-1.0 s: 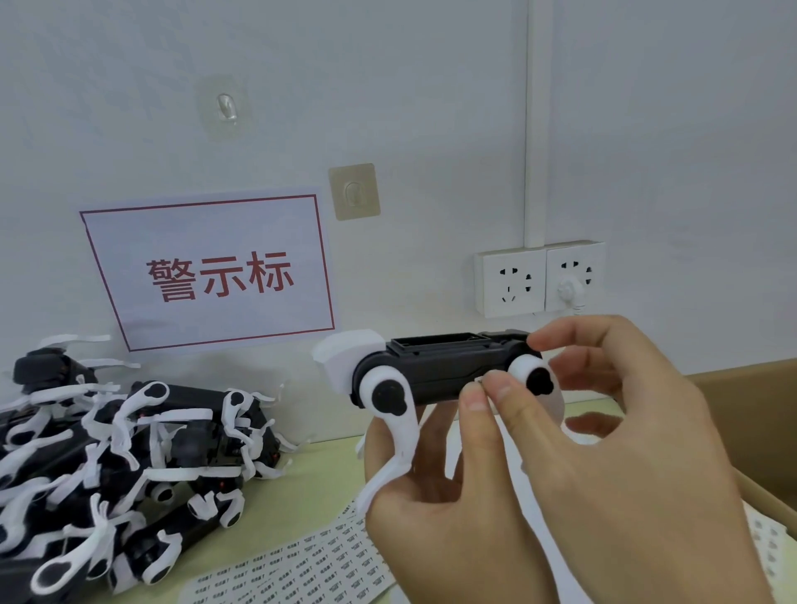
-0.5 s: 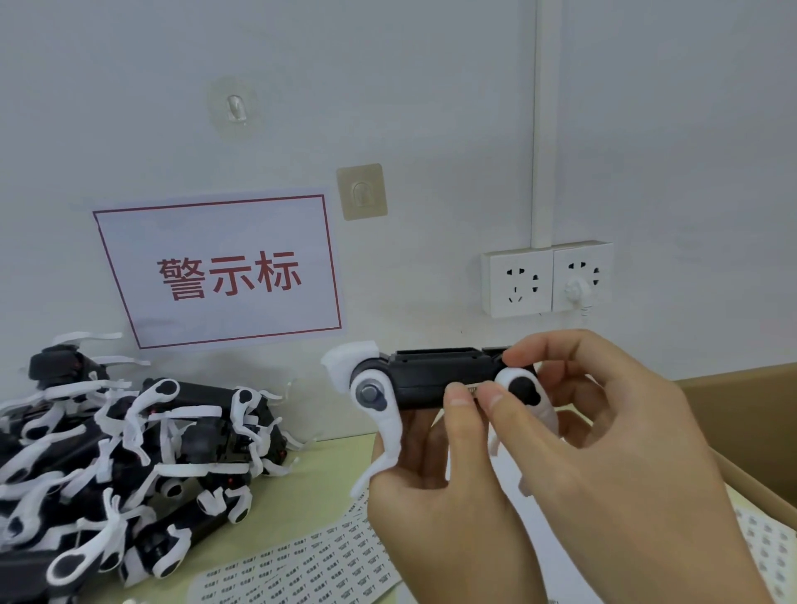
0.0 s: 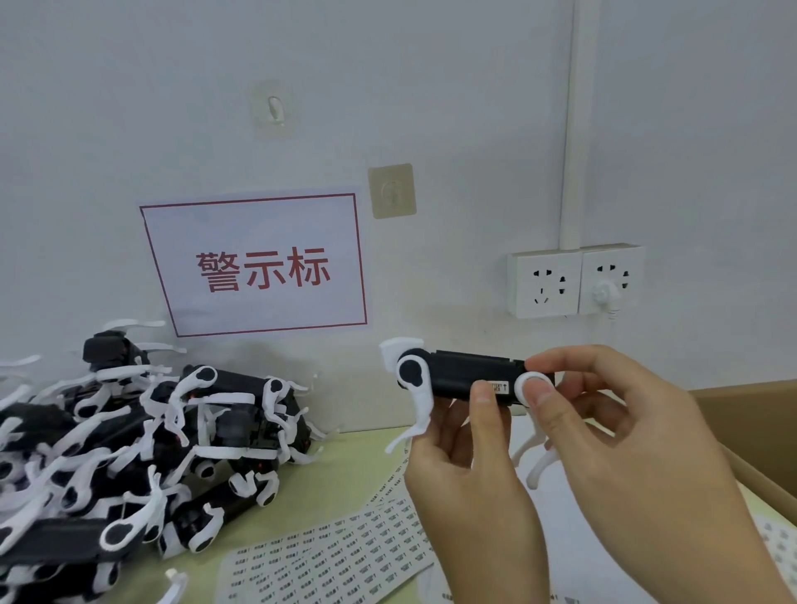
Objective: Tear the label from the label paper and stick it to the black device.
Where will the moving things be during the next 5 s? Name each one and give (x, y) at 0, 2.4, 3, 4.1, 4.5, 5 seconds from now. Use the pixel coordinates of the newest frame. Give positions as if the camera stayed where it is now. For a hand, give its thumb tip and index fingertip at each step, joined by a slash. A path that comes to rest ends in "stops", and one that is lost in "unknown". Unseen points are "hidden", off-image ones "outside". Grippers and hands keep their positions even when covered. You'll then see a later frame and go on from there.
black robot dog toy with white legs: (237, 386) (237, 386) hidden (379, 523) (392, 515) (389, 510)
left hand: (480, 381)/(484, 379) (315, 486)/(318, 436) (254, 379)/(235, 382) (398, 492)/(409, 513) (416, 512)/(397, 517) (400, 491)/(402, 524)
right hand: (520, 380)/(526, 372) (668, 510)/(632, 495) (505, 551)/(486, 543) (612, 532)/(579, 520) (659, 578)/(657, 558) (604, 395)/(617, 346)

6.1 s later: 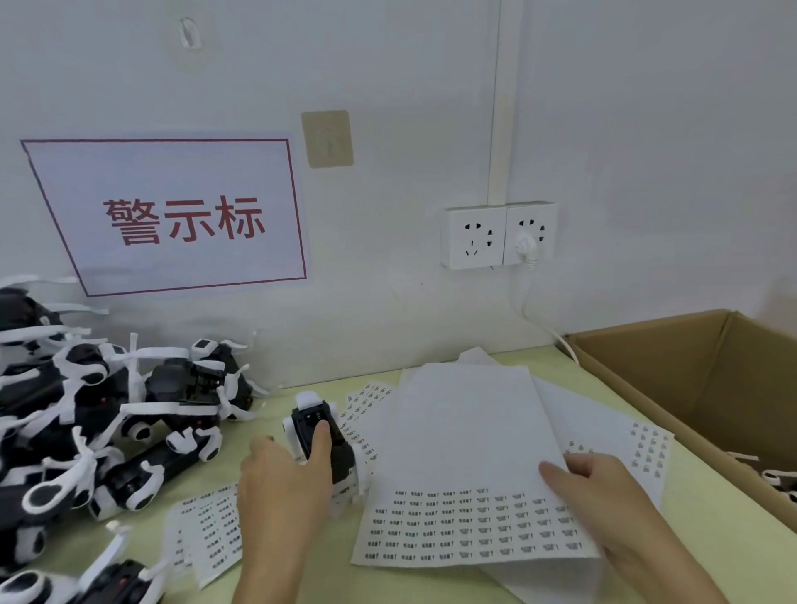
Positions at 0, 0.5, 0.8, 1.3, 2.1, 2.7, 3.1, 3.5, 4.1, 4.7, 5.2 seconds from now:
white label sheet: (471, 461) (465, 424) (467, 420) (469, 420) (472, 430) (471, 431) (468, 425) (469, 426) (473, 428) (478, 432) (460, 452)
small white printed label: hidden hidden hidden hidden hidden hidden hidden hidden hidden (452, 470) (412, 422)
left hand: (321, 421)/(281, 449) (501, 466)/(493, 447) (501, 457)/(492, 442) (500, 440)/(499, 436) (494, 449)/(493, 463) (493, 455)/(505, 467) (488, 460)/(495, 457) (496, 450)/(505, 453) (494, 454)/(507, 466) (466, 444)/(476, 454) (392, 420)/(394, 420)
right hand: (540, 474)/(530, 481) (495, 473)/(494, 440) (504, 472)/(496, 432) (499, 468)/(507, 437) (496, 469)/(515, 458) (502, 463)/(515, 464) (497, 465)/(499, 434) (494, 471)/(506, 431) (502, 471)/(514, 434) (511, 473)/(523, 433) (422, 416)/(401, 420)

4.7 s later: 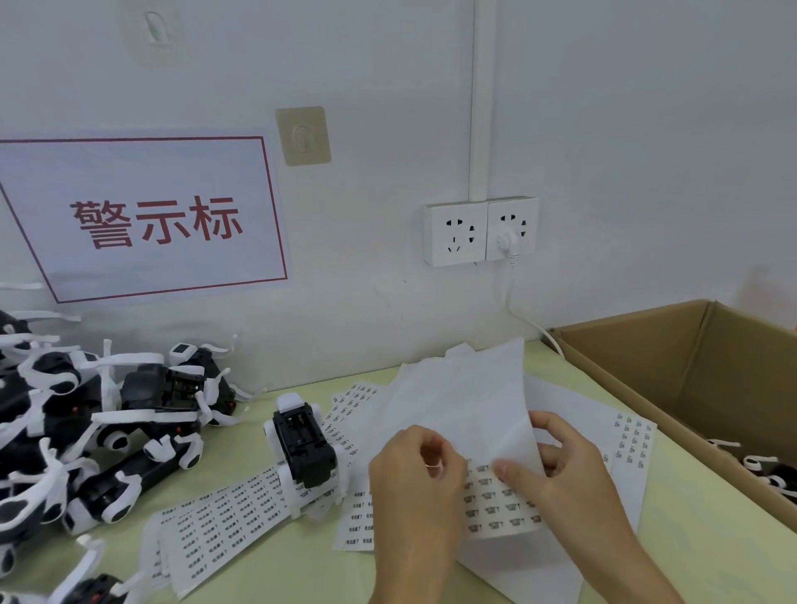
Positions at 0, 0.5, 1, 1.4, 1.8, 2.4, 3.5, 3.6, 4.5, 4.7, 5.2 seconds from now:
black robot dog toy with white legs: (304, 446) (304, 446) (304, 446) (304, 446) (316, 436) (334, 443) (320, 415) (321, 414) (325, 412) stops
white label sheet: (458, 430) (435, 453) stops
small white printed label: (435, 468) (392, 421) (403, 394) (410, 375) (363, 401) (386, 391) (346, 421) (349, 419) (352, 417) (351, 417) hidden
left hand: (449, 441)/(458, 452) (373, 420)/(375, 420) (358, 417)/(358, 410) (278, 425)/(293, 392) (300, 453)/(273, 427) (320, 436)/(312, 426) (320, 421)/(307, 413) (320, 420)/(306, 411) (323, 419)/(310, 408) (321, 420)/(310, 407) (328, 420)/(313, 406)
right hand: (494, 469)/(506, 428) (402, 415)/(381, 420) (359, 394)/(339, 406) (412, 373)/(408, 383) (299, 481)/(356, 403) (357, 461)/(384, 399) (349, 421)/(349, 428) (352, 418)/(352, 427) stops

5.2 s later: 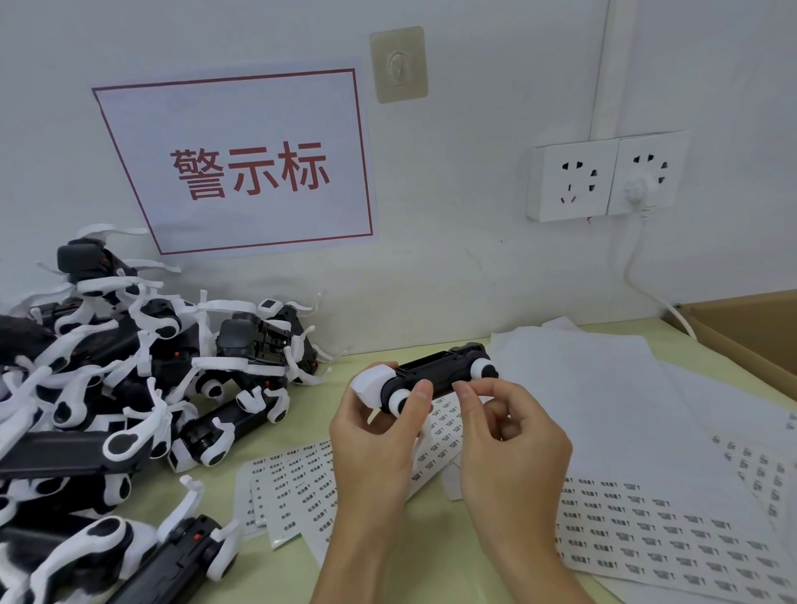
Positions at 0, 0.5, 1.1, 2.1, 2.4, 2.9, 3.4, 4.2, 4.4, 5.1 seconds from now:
black robot dog toy with white legs: (430, 375) (433, 375) (436, 376) (432, 377) (429, 376) (402, 372) (397, 370) (448, 404) (553, 393) hidden
small white printed label: hidden hidden hidden hidden hidden (427, 370) (443, 386) (471, 415) (583, 386) hidden
left hand: (429, 384)/(408, 369) (431, 386)/(411, 370) (433, 385)/(413, 371) (430, 388)/(409, 373) (430, 389)/(409, 370) (393, 371)/(387, 376) (392, 373)/(383, 374) (417, 383)/(418, 381) (371, 369)/(417, 382) (282, 326)/(261, 277)
right hand: (456, 384)/(458, 399) (461, 383)/(462, 399) (463, 381)/(463, 398) (461, 376)/(476, 399) (458, 376)/(483, 400) (456, 422)/(431, 368) (439, 446)/(408, 364) (486, 401)/(464, 394) (597, 371)/(566, 403) (693, 380)/(660, 377)

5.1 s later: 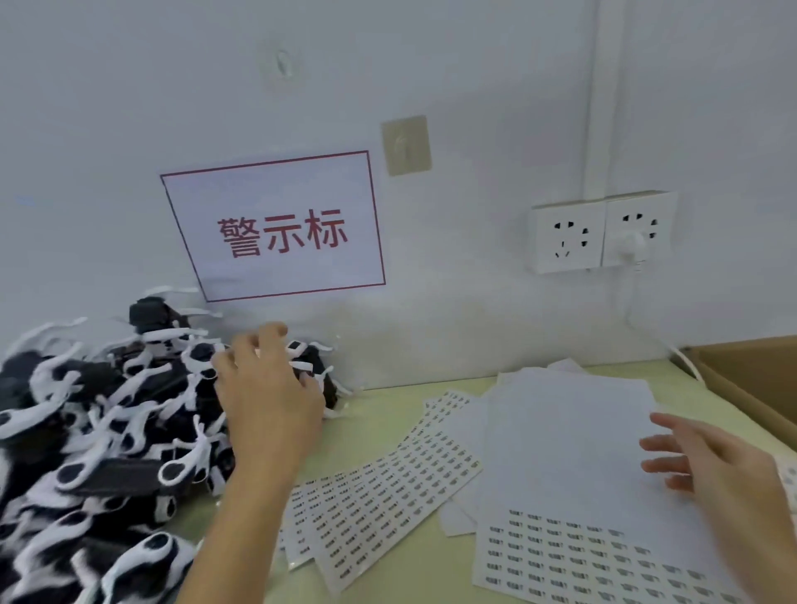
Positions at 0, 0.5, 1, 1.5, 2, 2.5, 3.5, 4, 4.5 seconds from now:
black robot dog toy with white legs: hidden hidden (411, 444) (390, 481) stops
white label sheet: (583, 486) (583, 486) (583, 486) (608, 500) (569, 454) (544, 451) (550, 449) (550, 444) (573, 465)
left hand: (301, 373)/(285, 332) (289, 363)/(290, 369) (413, 426)/(391, 463) (519, 459)/(495, 419) (667, 514)/(636, 457) (588, 468)/(597, 451) (570, 470)/(586, 485) (565, 471)/(577, 483) (501, 436)/(513, 451)
right hand: (678, 431)/(646, 426) (675, 437)/(643, 428) (685, 493)/(715, 481) (658, 561)/(727, 548) (639, 449)/(608, 463) (597, 469)/(574, 465) (580, 485)/(568, 503) (583, 485)/(571, 500) (680, 486)/(725, 535)

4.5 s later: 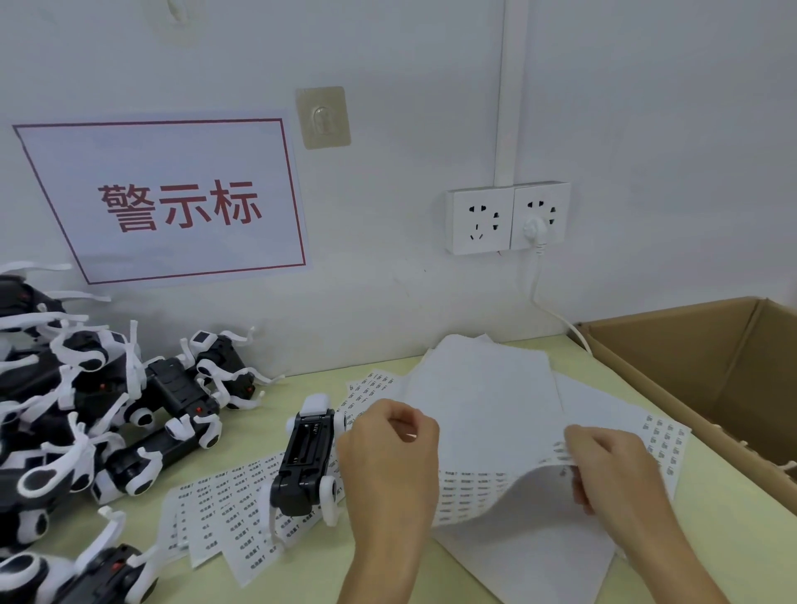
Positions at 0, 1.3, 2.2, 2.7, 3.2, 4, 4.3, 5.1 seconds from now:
black robot dog toy with white legs: (305, 462) (305, 462) (305, 462) (347, 453) (347, 399) (527, 418) hidden hidden
white label sheet: (483, 430) (518, 440) stops
small white printed label: (411, 436) hidden (470, 421) (463, 424) (425, 363) (694, 379) outside (451, 403)
left hand: (417, 407)/(427, 420) (468, 491)/(463, 486) (278, 485)/(287, 397) (365, 487)/(330, 422) (377, 404)/(354, 408) (401, 426)/(378, 371) (355, 408)/(352, 391) (255, 337)/(230, 342)
right hand: (568, 438)/(598, 473) (469, 437)/(448, 450) (471, 433)/(461, 432) (468, 433)/(456, 434) (427, 377)/(421, 372) (542, 392)/(591, 364) (705, 384)/outside (451, 427)/(447, 410)

